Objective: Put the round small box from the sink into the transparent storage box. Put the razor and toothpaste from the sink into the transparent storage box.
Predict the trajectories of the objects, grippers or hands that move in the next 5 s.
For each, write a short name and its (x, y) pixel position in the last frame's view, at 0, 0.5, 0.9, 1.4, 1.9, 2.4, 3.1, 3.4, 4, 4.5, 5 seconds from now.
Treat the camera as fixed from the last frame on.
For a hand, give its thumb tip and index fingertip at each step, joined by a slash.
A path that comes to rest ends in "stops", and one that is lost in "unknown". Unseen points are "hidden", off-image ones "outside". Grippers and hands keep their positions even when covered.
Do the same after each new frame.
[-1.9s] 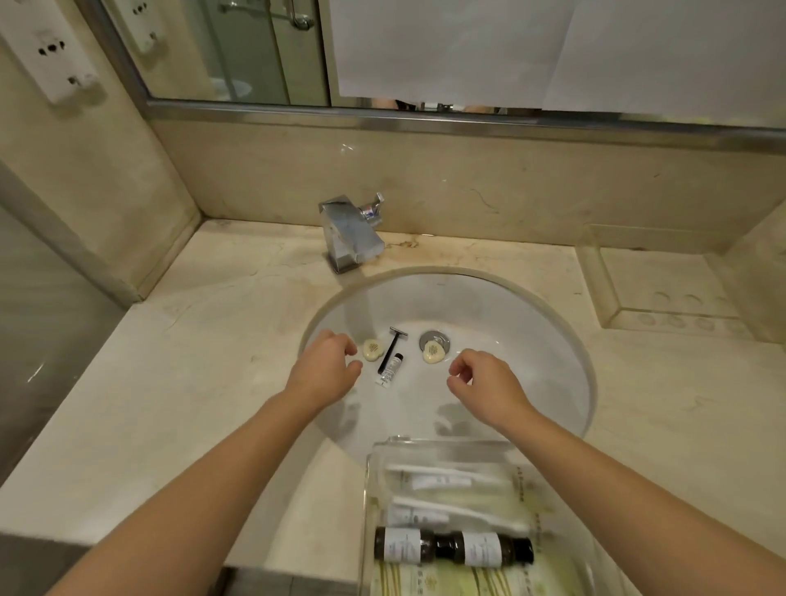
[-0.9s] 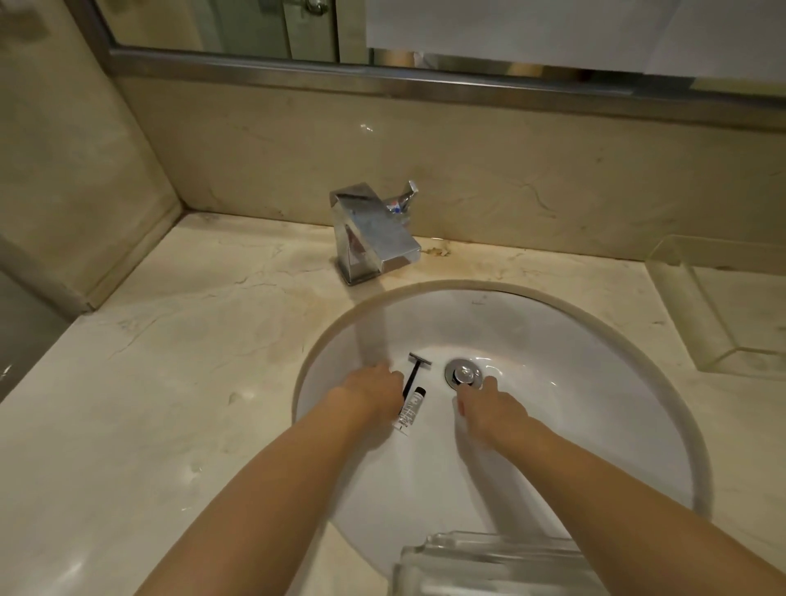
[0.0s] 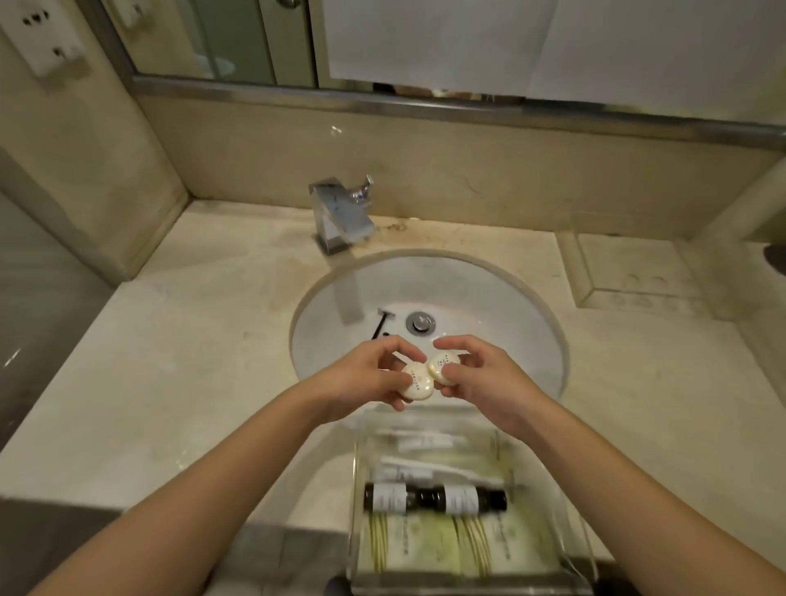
small round cream box: (416, 381) (424, 526) (397, 562) (399, 557) (408, 555) (402, 552) stops
small round cream box: (445, 367) (467, 506) (435, 554) (438, 554) (431, 551) (441, 549) stops
dark disposable razor: (379, 326) (379, 326) (379, 326) (379, 326) (379, 326) (379, 326) (379, 328) (385, 326) (393, 335) (417, 329) (432, 339)
small white toothpaste tube: (378, 349) (378, 349) (378, 349) (378, 349) (378, 349) (378, 349) (379, 344) (384, 353) (417, 350) (450, 347) (470, 387)
left hand: (408, 384)/(422, 367) (418, 549)/(438, 501) (388, 575)/(404, 533) (376, 555)/(393, 546) (389, 560)/(395, 547) (355, 389)/(354, 369) (367, 351)/(373, 342) (369, 359)/(373, 341) (380, 346)/(383, 355) (404, 332)/(409, 349) (447, 381)/(425, 368)
right hand: (440, 374)/(433, 348) (456, 536)/(459, 485) (420, 581)/(423, 520) (424, 563)/(440, 542) (424, 560)/(432, 543) (436, 409)/(433, 410) (384, 355)/(377, 338) (388, 351)/(386, 347) (420, 343)/(426, 343) (449, 352)/(453, 343) (477, 398)/(480, 381)

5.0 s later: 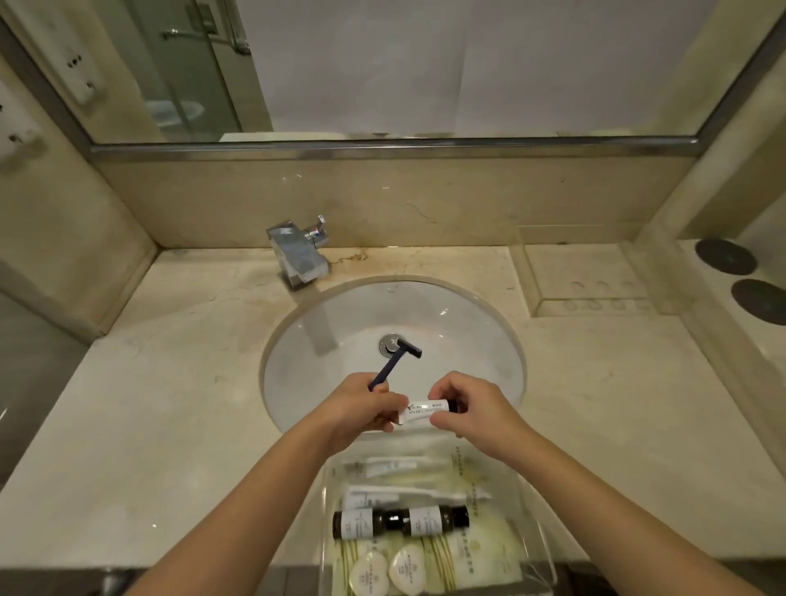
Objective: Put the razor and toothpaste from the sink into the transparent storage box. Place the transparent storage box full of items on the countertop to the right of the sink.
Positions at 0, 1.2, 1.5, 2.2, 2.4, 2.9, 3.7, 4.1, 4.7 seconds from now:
dark disposable razor: (388, 366) (465, 521) (474, 531) (472, 528) (474, 524) (664, 392) stops
small white toothpaste tube: (426, 409) (468, 558) stops
transparent storage box with toiletries: (430, 521) (430, 521) (430, 521) (430, 521) (430, 521) (432, 504) (512, 409) (568, 395) (585, 381)
left hand: (404, 406)/(379, 397) (461, 535)/(454, 530) (483, 557)/(472, 517) (310, 502)/(312, 476) (304, 503)/(303, 478) (324, 526)/(332, 528) (461, 390)/(467, 392) (533, 359)/(539, 362) (556, 339)/(570, 348)
right hand: (432, 419)/(432, 403) (491, 543)/(485, 510) (502, 537)/(501, 530) (507, 536)/(507, 535) (512, 539)/(508, 536) (525, 483)/(525, 505) (635, 390)/(634, 411) (693, 378)/(687, 391) (707, 371)/(693, 384)

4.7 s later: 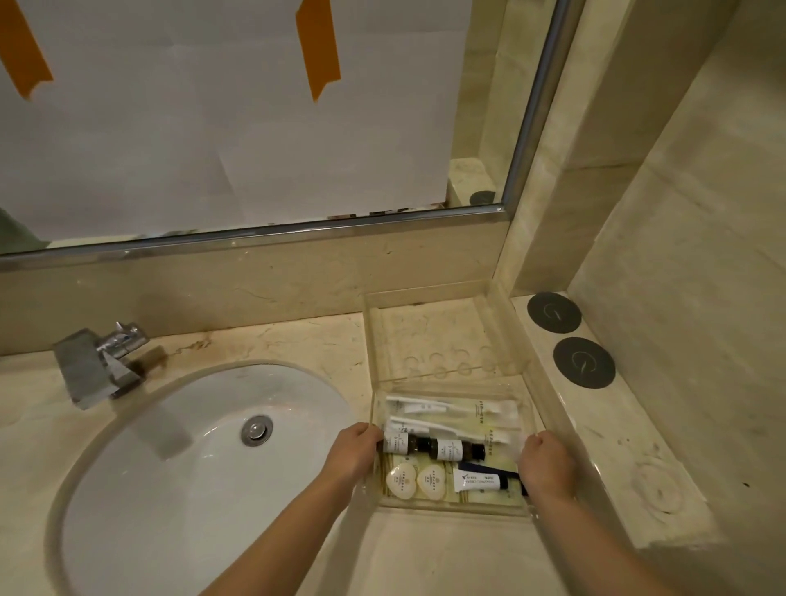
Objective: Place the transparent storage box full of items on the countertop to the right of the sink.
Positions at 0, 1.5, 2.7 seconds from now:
transparent storage box with toiletries: (451, 447) (421, 408) (423, 352)
left hand: (376, 434)/(385, 445) (358, 427)/(354, 429) (368, 377)/(360, 371)
right hand: (539, 440)/(531, 452) (490, 424)/(489, 449) (483, 376)/(503, 388)

